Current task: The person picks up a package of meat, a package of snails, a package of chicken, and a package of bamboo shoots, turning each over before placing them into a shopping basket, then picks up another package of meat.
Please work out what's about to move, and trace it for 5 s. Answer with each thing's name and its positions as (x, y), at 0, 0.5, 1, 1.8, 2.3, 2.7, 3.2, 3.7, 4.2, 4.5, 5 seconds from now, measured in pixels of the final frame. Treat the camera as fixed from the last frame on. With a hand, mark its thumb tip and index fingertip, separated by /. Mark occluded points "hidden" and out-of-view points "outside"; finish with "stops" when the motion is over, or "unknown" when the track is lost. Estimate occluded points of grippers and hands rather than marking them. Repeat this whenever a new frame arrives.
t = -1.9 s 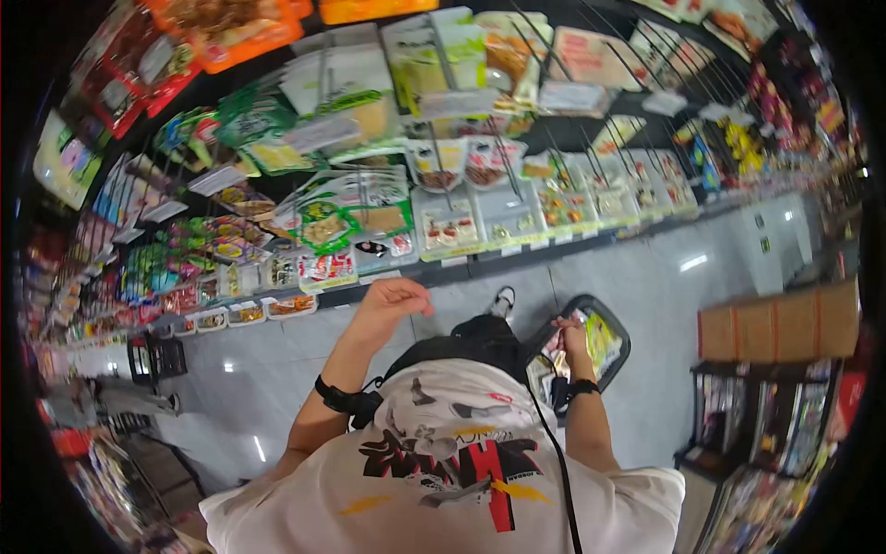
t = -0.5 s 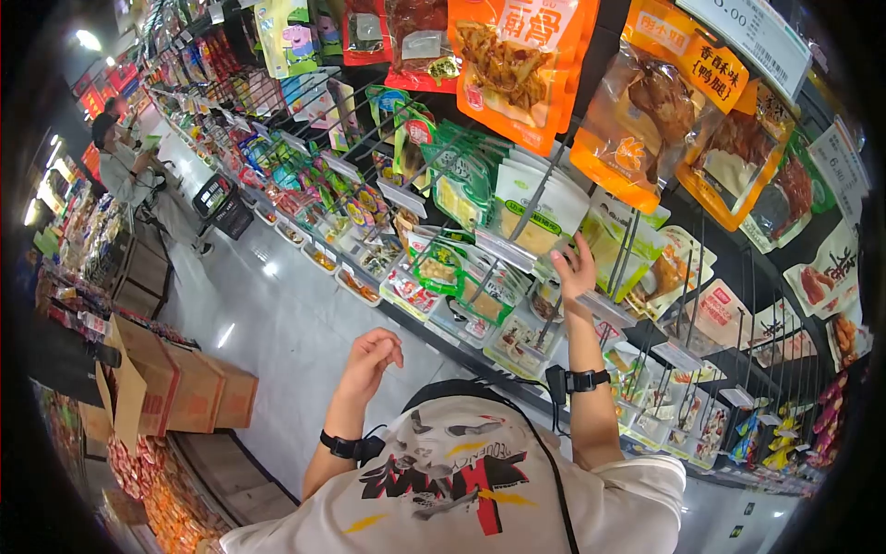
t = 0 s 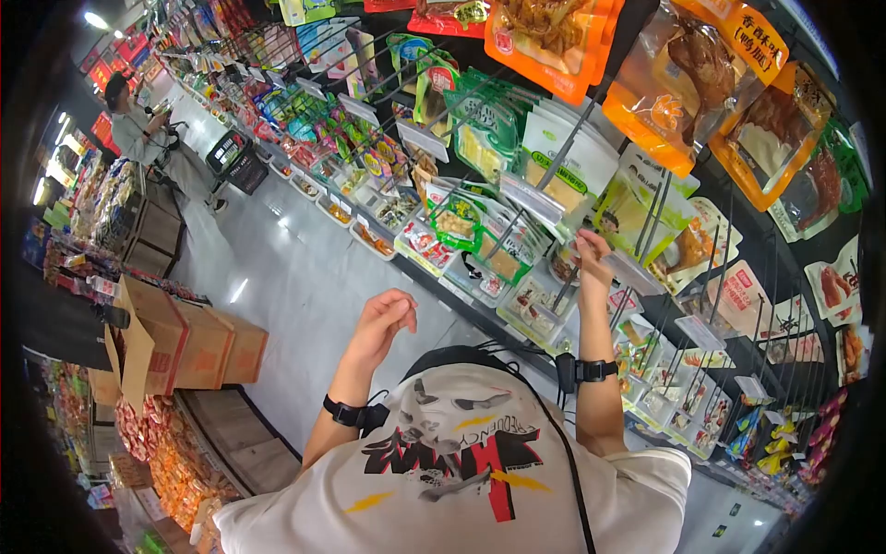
green-edged clear snack packet: (507, 255) (507, 255) (494, 257) (490, 294) (485, 295) (484, 276) (507, 256) stops
left hand: (404, 300)/(412, 307) (369, 305)/(378, 313) (326, 317)/(342, 326) (354, 309)/(369, 321) (350, 302)/(362, 314) (349, 296)/(361, 309) (358, 287)/(373, 299) (378, 275)/(393, 289) (406, 275)/(420, 288) (407, 276)/(420, 290) (414, 280)/(425, 294)
right hand: (580, 238)/(580, 233) (530, 246)/(531, 236) (510, 255)/(513, 251) (493, 275)/(491, 277) (488, 281)/(487, 280) (498, 271)/(498, 272) (517, 245)/(514, 244) (561, 236)/(559, 232) (572, 240)/(573, 233) (571, 243)/(573, 236) (614, 264)/(615, 254)

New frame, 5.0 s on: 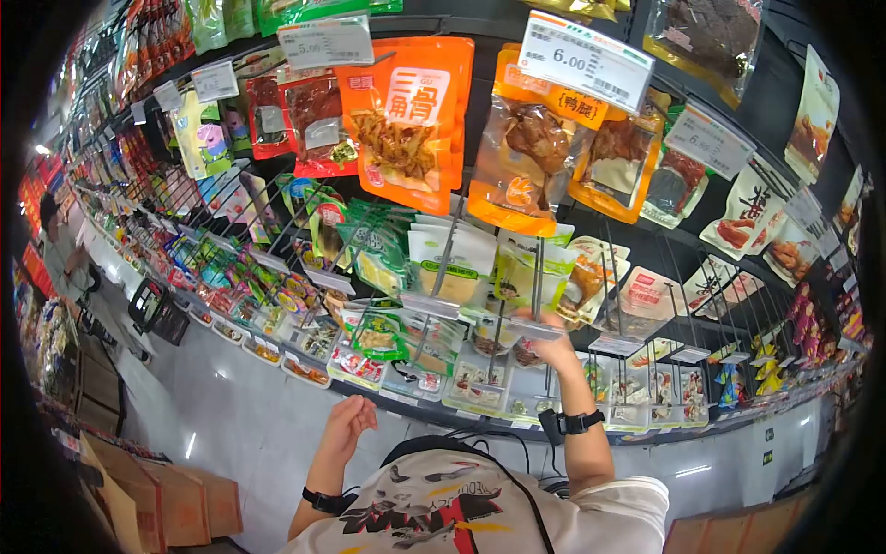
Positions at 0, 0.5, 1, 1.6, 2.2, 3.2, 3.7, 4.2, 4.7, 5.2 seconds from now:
orange duck leg package: (536, 143) (536, 143) (536, 143) (541, 143) (541, 165) (573, 362) outside (582, 506) outside outside
left hand: (358, 398)/(371, 407) (369, 388)/(382, 396) (360, 390)/(373, 397) (319, 399)/(332, 406) (306, 418)/(319, 425) (353, 418)/(364, 427) (505, 452)/(505, 465) (491, 445)/(493, 457) (516, 447)/(514, 461) (496, 438)/(498, 450)
right hand: (522, 325)/(521, 317) (542, 372)/(527, 358) (573, 210)/(581, 167) (535, 191)/(549, 176) (544, 221)/(543, 214) (575, 443)/(584, 428) outside (597, 530)/(599, 532) outside outside

